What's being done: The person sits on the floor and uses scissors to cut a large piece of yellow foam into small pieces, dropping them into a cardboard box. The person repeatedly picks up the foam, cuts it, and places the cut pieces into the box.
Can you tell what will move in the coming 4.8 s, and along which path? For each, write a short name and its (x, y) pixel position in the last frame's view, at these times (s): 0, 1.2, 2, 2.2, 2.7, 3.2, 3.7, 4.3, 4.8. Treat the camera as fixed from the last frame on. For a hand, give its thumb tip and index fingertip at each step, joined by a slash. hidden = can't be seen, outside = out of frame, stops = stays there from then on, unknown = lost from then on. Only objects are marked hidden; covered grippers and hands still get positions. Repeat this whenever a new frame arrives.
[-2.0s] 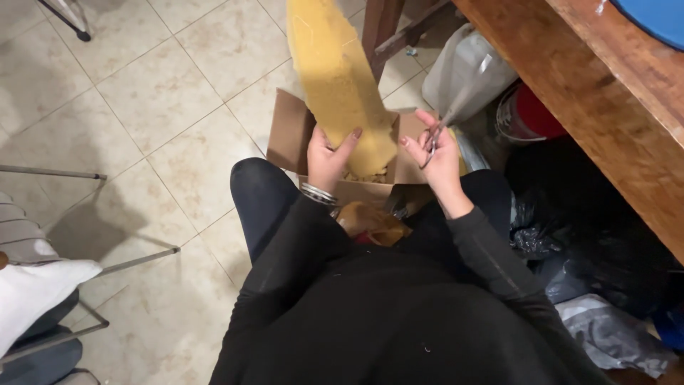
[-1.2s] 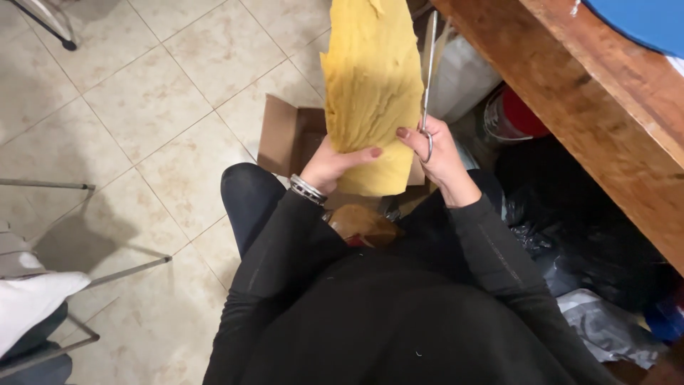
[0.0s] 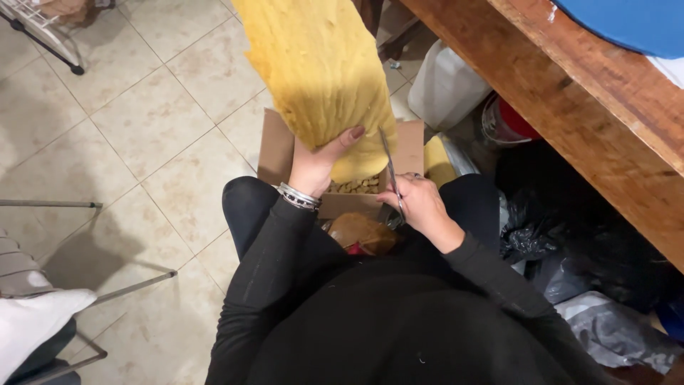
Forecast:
metal scissors: (392, 176) (397, 182) (404, 177) (404, 174) (401, 174) (400, 169) (400, 167) (407, 161) (404, 162)
large yellow foam sheet: (321, 75) (342, 91) (331, 93) (324, 93) (316, 92) (325, 100) (332, 107) (340, 116) (351, 137)
left hand: (370, 134)/(344, 104) (375, 167)/(351, 132) (356, 150)/(339, 110) (360, 152)/(338, 119) (349, 154)/(325, 116) (356, 166)/(341, 133) (350, 145)/(322, 97) (356, 155)/(328, 100) (371, 149)/(345, 104)
right hand: (375, 200)/(392, 195) (378, 201)/(404, 189) (382, 204)/(413, 184) (384, 208)/(413, 187) (387, 207)/(413, 194) (387, 202)/(414, 190) (386, 202)/(414, 185) (392, 194)/(421, 184) (382, 202)/(409, 169)

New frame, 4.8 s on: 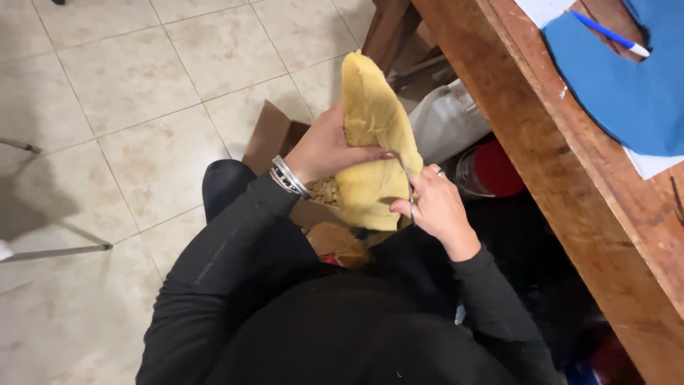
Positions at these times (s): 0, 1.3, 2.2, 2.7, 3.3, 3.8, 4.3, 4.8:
metal scissors: (408, 182) (412, 170) (413, 169) (408, 175) (406, 174) (395, 172) (403, 197) (401, 189)
large yellow foam sheet: (374, 144) (372, 145) (378, 172) (362, 194) (371, 184) (360, 171) (297, 144) (355, 185)
narrow yellow foam strip: hidden hidden hidden hidden hidden (386, 148) (359, 119) (384, 203)
left hand: (391, 160)/(375, 113) (380, 133)/(372, 91) (387, 145)/(389, 113) (380, 155)/(382, 148) (398, 186)/(415, 157) (389, 176)/(402, 161) (369, 159)/(380, 141) (383, 199)/(407, 194)
right hand: (383, 214)/(408, 190) (390, 203)/(413, 195) (391, 200)/(419, 188) (385, 209)/(414, 184) (391, 207)/(410, 198) (383, 209)/(400, 202) (388, 229)/(402, 229) (373, 209)/(384, 209)

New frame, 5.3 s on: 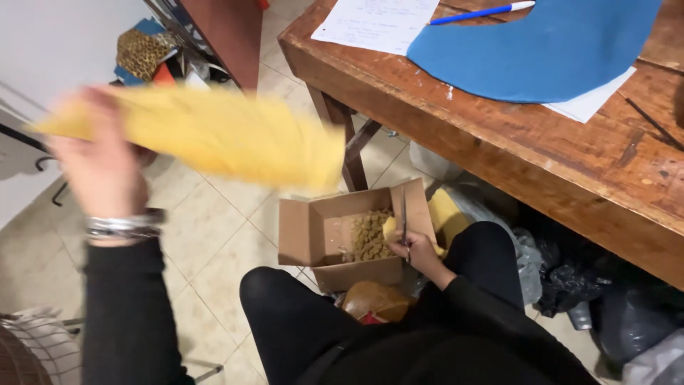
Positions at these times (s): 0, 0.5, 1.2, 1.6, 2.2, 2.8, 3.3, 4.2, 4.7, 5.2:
metal scissors: (404, 225) (393, 230) (400, 201) (397, 206) (371, 238) (371, 243) (375, 249) (367, 242) (370, 241) (376, 251)
large yellow foam sheet: (214, 134) (315, 4) hidden hidden hidden hidden hidden hidden hidden hidden
narrow yellow foam strip: (391, 228) (383, 239) (390, 199) (314, 203) (312, 236) (307, 235) (310, 235) (308, 234) (343, 245) (334, 246)
left hand: (114, 99)/(127, 92) (241, 31)/(266, 24) (378, 225)/(378, 207) (311, 209)/(309, 204) (330, 231)/(331, 223) (326, 231)/(329, 222) (333, 230)/(334, 224) (330, 228)/(331, 222) (357, 238)/(353, 236) (351, 234)/(347, 232)
right hand: (390, 247)/(394, 240) (389, 252)/(391, 249) (376, 226)/(383, 222) (385, 224)/(390, 230) (369, 256)/(379, 263) (373, 260)/(380, 270) (371, 262)/(383, 270) (372, 262)/(383, 274) (368, 261)/(381, 273) (372, 269)/(384, 277)

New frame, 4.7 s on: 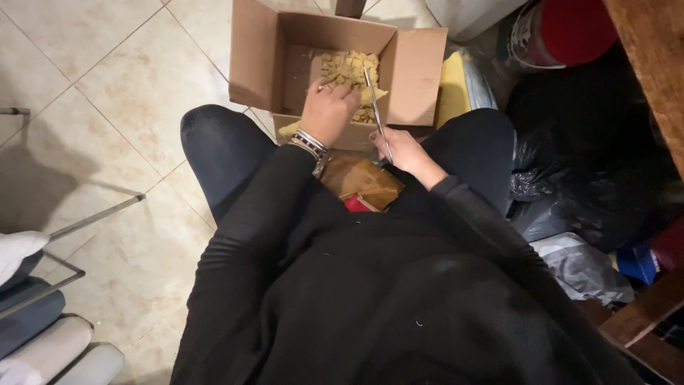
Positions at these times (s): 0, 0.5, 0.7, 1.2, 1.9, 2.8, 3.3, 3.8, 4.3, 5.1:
metal scissors: (376, 111) (377, 124) (372, 126) (376, 112) (377, 113) (378, 113) (378, 114) (374, 129) (373, 114) (378, 113)
narrow yellow foam strip: (337, 107) (322, 105) (324, 110) (341, 96) (353, 99) (346, 96) (349, 97) (344, 91) (344, 96) (341, 90)
left hand: (357, 101)/(352, 99) (349, 95)/(343, 91) (359, 104)/(355, 99) (336, 105)/(333, 85) (352, 108)/(346, 98) (340, 110)/(338, 86) (341, 110)/(339, 92) (342, 106)/(337, 89) (345, 108)/(340, 89) (340, 107)/(333, 86)

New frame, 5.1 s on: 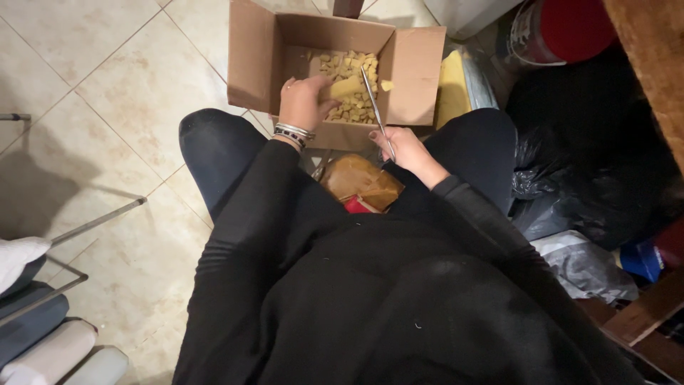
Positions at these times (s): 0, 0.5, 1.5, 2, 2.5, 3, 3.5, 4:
metal scissors: (376, 111) (375, 114) (370, 116) (369, 122) (373, 131) (374, 113) (374, 115) (374, 135)
narrow yellow foam strip: (339, 89) (351, 98) (346, 99) (353, 101) (345, 93) (349, 98) stops
left hand: (337, 106)/(330, 85) (347, 112)/(345, 91) (345, 110)/(343, 92) (353, 115)/(344, 91) (341, 108)/(333, 94) (338, 116)/(337, 93) (350, 117)/(351, 94) (349, 106)/(343, 101)

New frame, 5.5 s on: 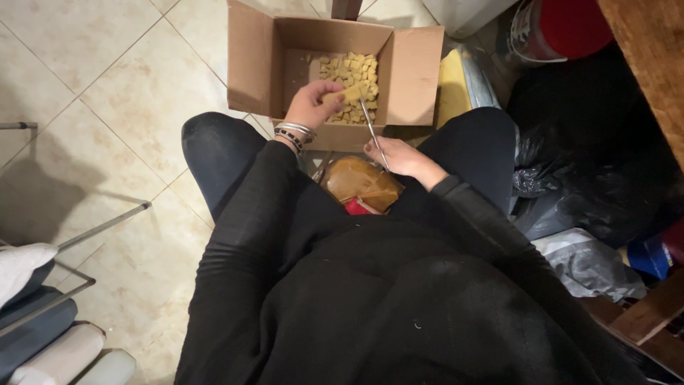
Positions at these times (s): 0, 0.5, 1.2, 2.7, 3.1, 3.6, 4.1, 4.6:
metal scissors: (372, 130) (371, 118) (369, 118) (402, 106) (382, 101) (379, 108) (385, 98) (472, 66)
large yellow foam sheet: hidden hidden hidden hidden hidden outside outside (336, 23)
left hand: (342, 99)/(341, 89) (339, 101)/(337, 90) (342, 102)/(339, 91) (253, 19)/(350, 2) outside outside outside (320, 49)/(328, 31)
right hand: (364, 146)/(373, 154) (364, 139)/(379, 159) (364, 142)/(376, 158) (392, 122)/(390, 132) (378, 121)/(373, 131) (372, 129)/(369, 136) (376, 126)/(373, 123) (435, 97)/(423, 71)

